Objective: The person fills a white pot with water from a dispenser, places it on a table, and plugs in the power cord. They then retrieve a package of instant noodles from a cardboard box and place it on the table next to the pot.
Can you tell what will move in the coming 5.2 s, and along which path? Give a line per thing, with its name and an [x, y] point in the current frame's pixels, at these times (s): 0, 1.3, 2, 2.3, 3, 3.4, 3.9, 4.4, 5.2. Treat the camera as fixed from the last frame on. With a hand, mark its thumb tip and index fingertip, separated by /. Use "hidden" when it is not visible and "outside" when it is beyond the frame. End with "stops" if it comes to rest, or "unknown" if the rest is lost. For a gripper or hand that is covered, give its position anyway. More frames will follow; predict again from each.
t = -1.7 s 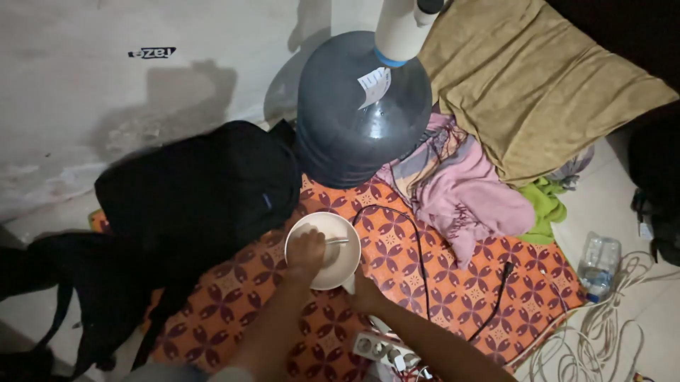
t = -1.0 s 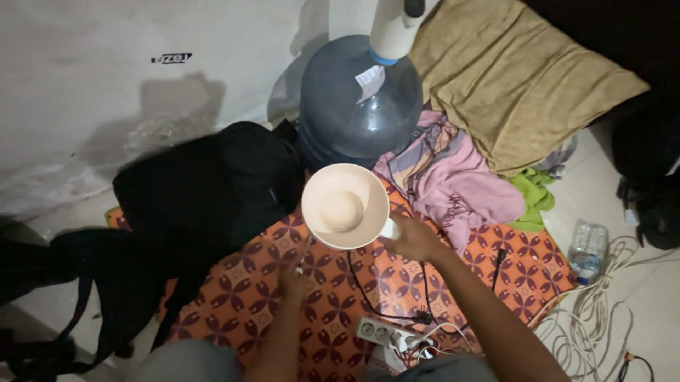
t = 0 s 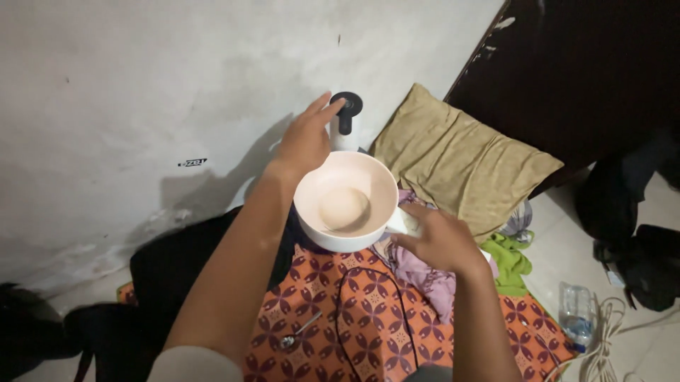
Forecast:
white pot with handle: [346, 201] [354, 189] [352, 189] [351, 189] [349, 197] [350, 193] [351, 194] [349, 194] [344, 187]
left hand: [319, 130]/[342, 101] [333, 132]/[345, 104] [329, 133]/[347, 103] [326, 137]/[349, 103] [321, 141]/[349, 103] [320, 142]/[349, 102] [312, 147]/[350, 101] [313, 148]/[349, 101] [336, 153]/[349, 102]
right hand: [392, 239]/[396, 209] [395, 231]/[395, 204] [390, 231]/[390, 204] [389, 230]/[391, 204] [386, 236]/[384, 210] [390, 233]/[388, 204] [391, 231]/[391, 207] [392, 232]/[391, 206] [387, 228]/[388, 195]

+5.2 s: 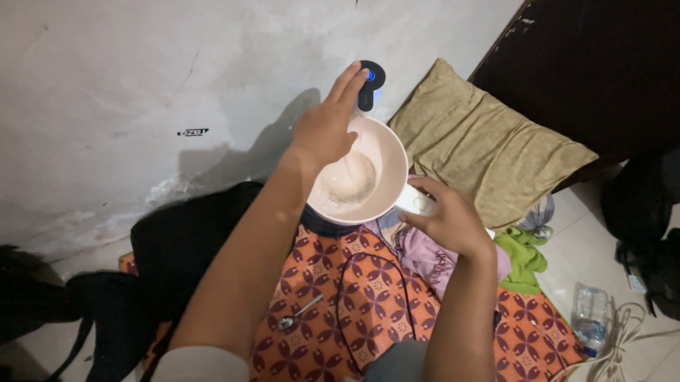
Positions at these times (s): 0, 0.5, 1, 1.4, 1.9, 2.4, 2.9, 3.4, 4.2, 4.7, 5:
left hand: [348, 132]/[367, 74] [354, 139]/[365, 75] [326, 122]/[366, 72] [323, 105]/[369, 73] [320, 108]/[371, 75] [318, 115]/[369, 75] [318, 116]/[369, 73] [318, 114]/[369, 73] [329, 110]/[368, 76] [328, 113]/[368, 77] [327, 115]/[368, 77]
right hand: [400, 218]/[402, 182] [397, 216]/[403, 183] [395, 220]/[398, 184] [393, 224]/[396, 191] [397, 221]/[396, 191] [395, 220]/[394, 189] [395, 220]/[393, 190] [397, 221]/[394, 193] [399, 223]/[395, 194] [397, 217]/[396, 188] [399, 217]/[396, 188]

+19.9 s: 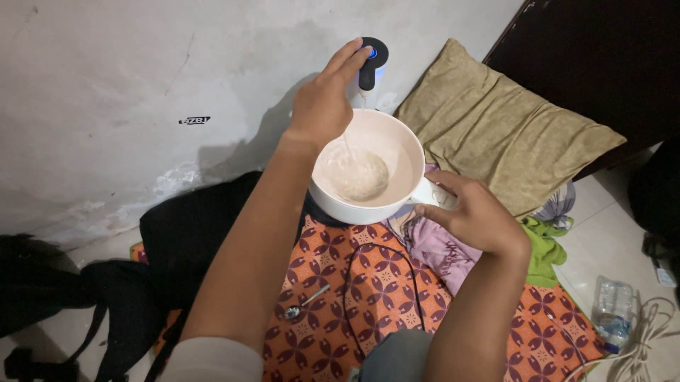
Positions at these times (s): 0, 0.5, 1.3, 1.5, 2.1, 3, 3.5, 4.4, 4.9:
white pot with handle: [367, 166] [366, 167] [366, 167] [366, 167] [366, 167] [367, 168] [366, 168] [348, 181] [268, 221]
left hand: [326, 102]/[369, 52] [325, 103]/[369, 52] [324, 104]/[368, 53] [325, 102]/[367, 53] [325, 104]/[368, 53] [325, 103]/[369, 53] [325, 105]/[369, 54] [303, 111]/[292, 49] [176, 217]/[198, 195]
right hand: [415, 208]/[411, 177] [415, 209]/[411, 179] [413, 209]/[410, 178] [414, 208]/[409, 178] [413, 210]/[411, 179] [415, 210]/[411, 180] [413, 211]/[408, 181] [402, 227]/[397, 195] [350, 281]/[345, 231]

